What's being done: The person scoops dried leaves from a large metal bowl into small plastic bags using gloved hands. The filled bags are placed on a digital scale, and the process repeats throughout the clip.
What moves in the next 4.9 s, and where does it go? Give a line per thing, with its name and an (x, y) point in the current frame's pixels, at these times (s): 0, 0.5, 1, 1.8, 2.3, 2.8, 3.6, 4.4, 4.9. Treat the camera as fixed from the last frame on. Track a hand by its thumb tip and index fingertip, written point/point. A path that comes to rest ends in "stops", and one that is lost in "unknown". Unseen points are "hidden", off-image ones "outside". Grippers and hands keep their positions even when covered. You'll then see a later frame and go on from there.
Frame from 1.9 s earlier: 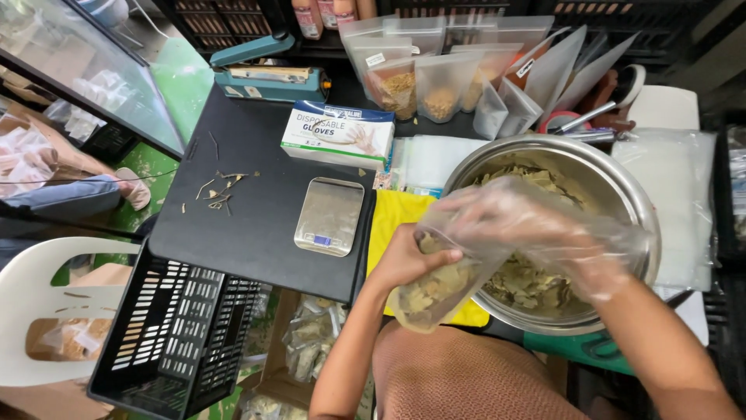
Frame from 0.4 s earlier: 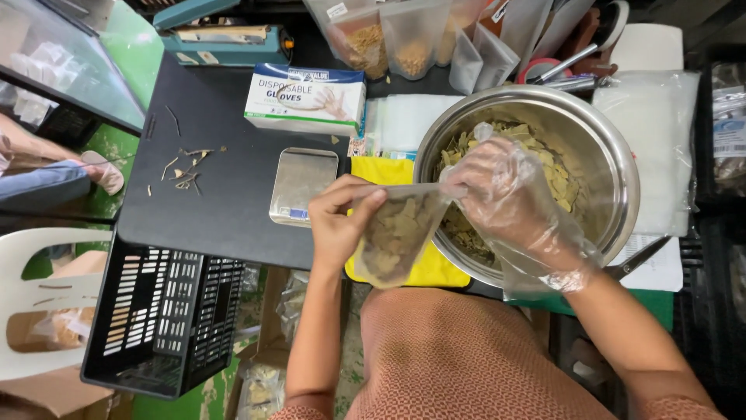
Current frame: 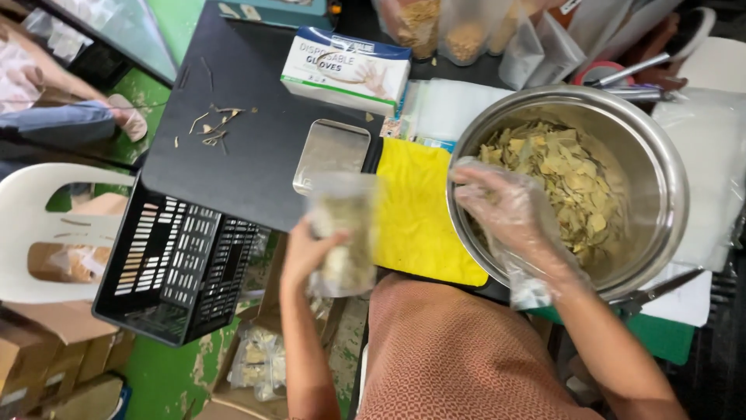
clear plastic bag filled with dried leaves: (343, 233) (289, 280) hidden hidden hidden hidden hidden hidden hidden
translucent plastic zip pouch: hidden hidden (434, 101) (469, 144) (445, 212) (379, 194) (421, 177) (420, 170) (456, 194)
left hand: (356, 242)/(337, 225) (266, 292)/(247, 319) (431, 136)/(438, 112) (416, 139)/(429, 127) (397, 207)/(415, 199) (402, 204)/(400, 212) (447, 213)/(434, 213) (460, 228)/(458, 226) (416, 164)/(413, 152)
right hand: (452, 200)/(451, 179) (573, 201)/(570, 195) (571, 252)/(575, 245) (499, 154)/(496, 143) (453, 174)/(453, 174) (457, 224)/(453, 197) (469, 221)/(461, 211) (456, 208)/(471, 204) (456, 242)/(455, 235)

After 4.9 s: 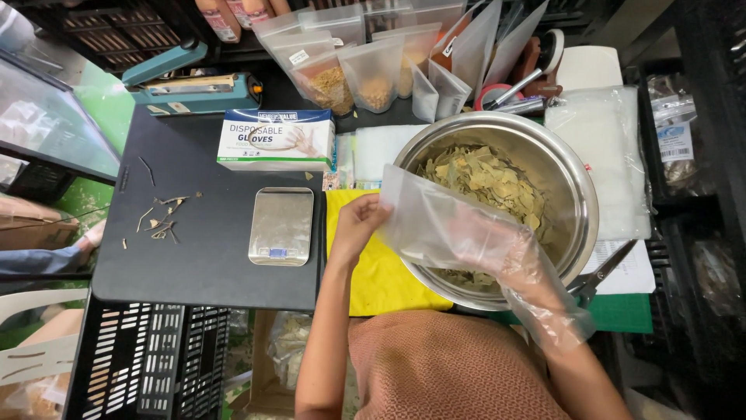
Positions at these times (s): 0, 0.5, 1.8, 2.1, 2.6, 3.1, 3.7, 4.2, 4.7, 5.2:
translucent plastic zip pouch: (431, 219) (420, 218) (343, 305) (344, 305) (351, 300) stops
left hand: (388, 204)/(383, 193) (374, 203)/(371, 204) (380, 315)/(345, 266) (377, 311)/(343, 263) (384, 307)/(352, 259) (381, 306)/(348, 257) (380, 304)/(349, 253) (384, 306)/(354, 253) (380, 307)/(349, 255) (381, 307)/(348, 256)
right hand: (443, 264)/(441, 258) (443, 266)/(439, 263) (423, 213)/(432, 174) (449, 211)/(446, 169) (445, 254)/(445, 198) (467, 214)/(454, 201) (521, 199)/(526, 171) (495, 211)/(490, 205) (505, 205)/(502, 176) (498, 198)/(495, 176)

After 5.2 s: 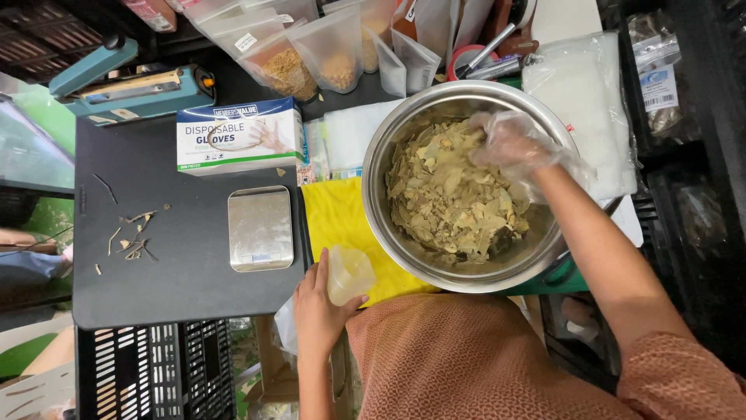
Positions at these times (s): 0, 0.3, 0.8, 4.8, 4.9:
translucent plastic zip pouch: (333, 287) (330, 291) (330, 290) (347, 284) (349, 281)
left hand: (364, 298)/(323, 251) (360, 300)/(319, 253) (361, 300)/(319, 253) (386, 298)/(335, 246) (387, 292)/(336, 242)
right hand: (472, 170)/(467, 146) (452, 183)/(449, 117) (443, 208)/(444, 166) (444, 180)/(446, 157) (466, 166)/(452, 157)

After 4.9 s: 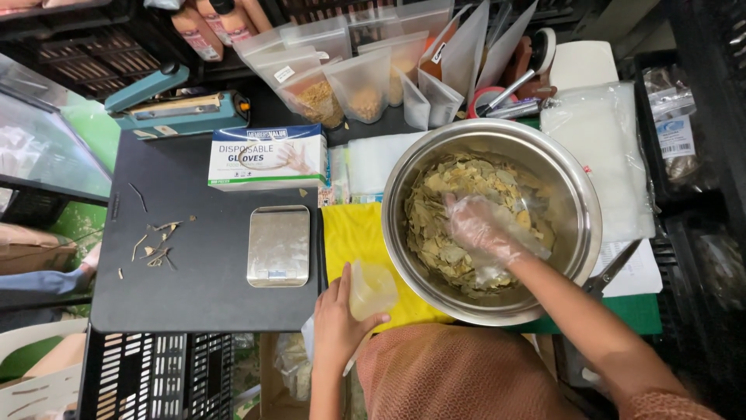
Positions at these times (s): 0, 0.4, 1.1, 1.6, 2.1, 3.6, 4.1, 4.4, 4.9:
translucent plastic zip pouch: (357, 303) (370, 256) (407, 234) (406, 235) (391, 251) (415, 229) (456, 212) (464, 209) (460, 202)
handful of dried leaves: hidden hidden (526, 174) (499, 186) (509, 176) (503, 176) (519, 172) (503, 172) (483, 197)
left hand: (393, 317)/(348, 265) (407, 274)/(373, 215) (451, 261)/(418, 190) (449, 253)/(427, 189) (434, 268)/(411, 205) (464, 250)/(432, 183) (500, 230)/(468, 169) (504, 233)/(457, 167) (502, 229)/(457, 163)
right hand: (474, 202)/(461, 193) (446, 221)/(448, 224) (463, 195)/(488, 189) (457, 214)/(477, 193) (461, 215)/(482, 208) (503, 215)/(486, 187) (504, 195)/(495, 180) (500, 193)/(498, 190) (484, 194)/(490, 198)

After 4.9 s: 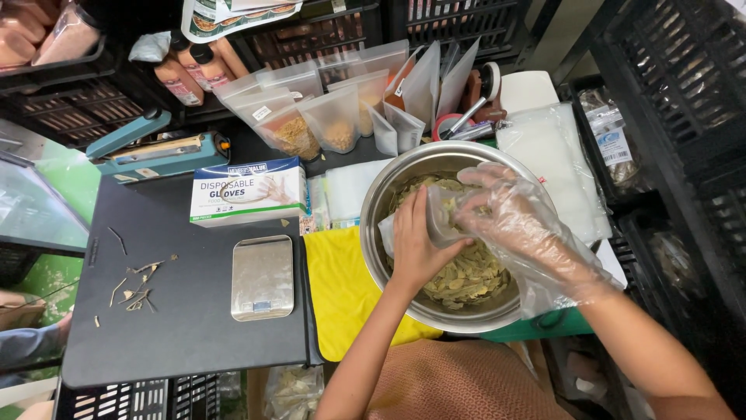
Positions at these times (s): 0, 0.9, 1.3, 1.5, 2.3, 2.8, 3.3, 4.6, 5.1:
translucent plastic zip pouch: (431, 219) (431, 217) (427, 223) (424, 224) (315, 278) (318, 307) (324, 300) (337, 304) (334, 302)
handful of dried leaves: (450, 212) (442, 218) (439, 224) (412, 235) (312, 278) (316, 306) (321, 300) (334, 303) (332, 301)
left hand: (471, 241)/(424, 184) (467, 240)/(424, 185) (459, 243)/(419, 194) (462, 239)/(425, 194) (346, 283)/(277, 256) (342, 309)/(284, 288) (348, 304)/(289, 281) (361, 309)/(307, 282) (362, 308)/(304, 280)
right hand: (449, 209)/(455, 212) (449, 212)/(454, 216) (452, 216)/(449, 172) (440, 217)/(434, 196) (445, 270)/(467, 262) (391, 260)/(397, 205) (421, 226)/(392, 201) (446, 260)/(446, 230) (449, 248)/(448, 230)

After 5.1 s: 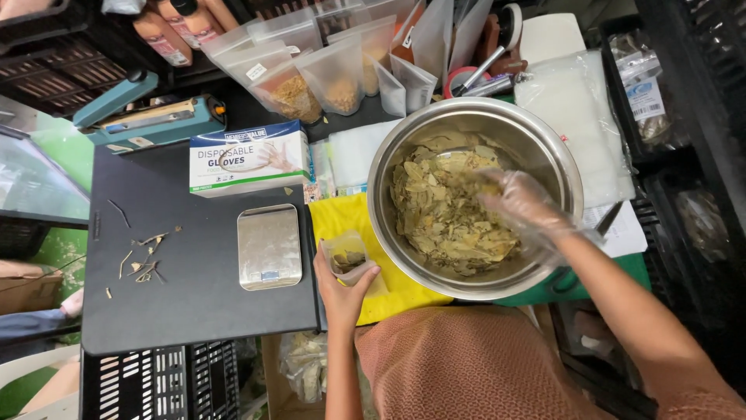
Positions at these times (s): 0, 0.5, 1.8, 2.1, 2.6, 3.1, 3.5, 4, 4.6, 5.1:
translucent plastic zip pouch: (350, 261) (351, 263) (353, 256) (353, 258) (353, 257) (355, 256) (354, 257) (357, 257) (434, 193) (447, 190)
handful of dried leaves: (347, 260) (348, 262) (352, 258) (353, 260) (351, 257) (353, 258) (352, 258) (354, 259) (433, 191) hidden
large handful of dried leaves: hidden hidden hidden hidden hidden hidden hidden (453, 173) (516, 115) (515, 124)
left hand: (378, 266)/(318, 240) (377, 267)/(318, 240) (382, 263)/(323, 237) (382, 266)/(322, 238) (381, 264)/(323, 235) (383, 264)/(324, 235) (383, 264)/(323, 236) (384, 268)/(327, 236) (460, 216)/(412, 159) (487, 207)/(446, 149)
right hand: (469, 202)/(467, 183) (479, 191)/(471, 183) (394, 206)/(414, 159) (411, 199)/(416, 160) (437, 179)/(444, 151) (421, 204)/(432, 185) (424, 203)/(431, 176) (440, 190)/(444, 178) (479, 136)/(500, 117) (507, 125)/(550, 115)

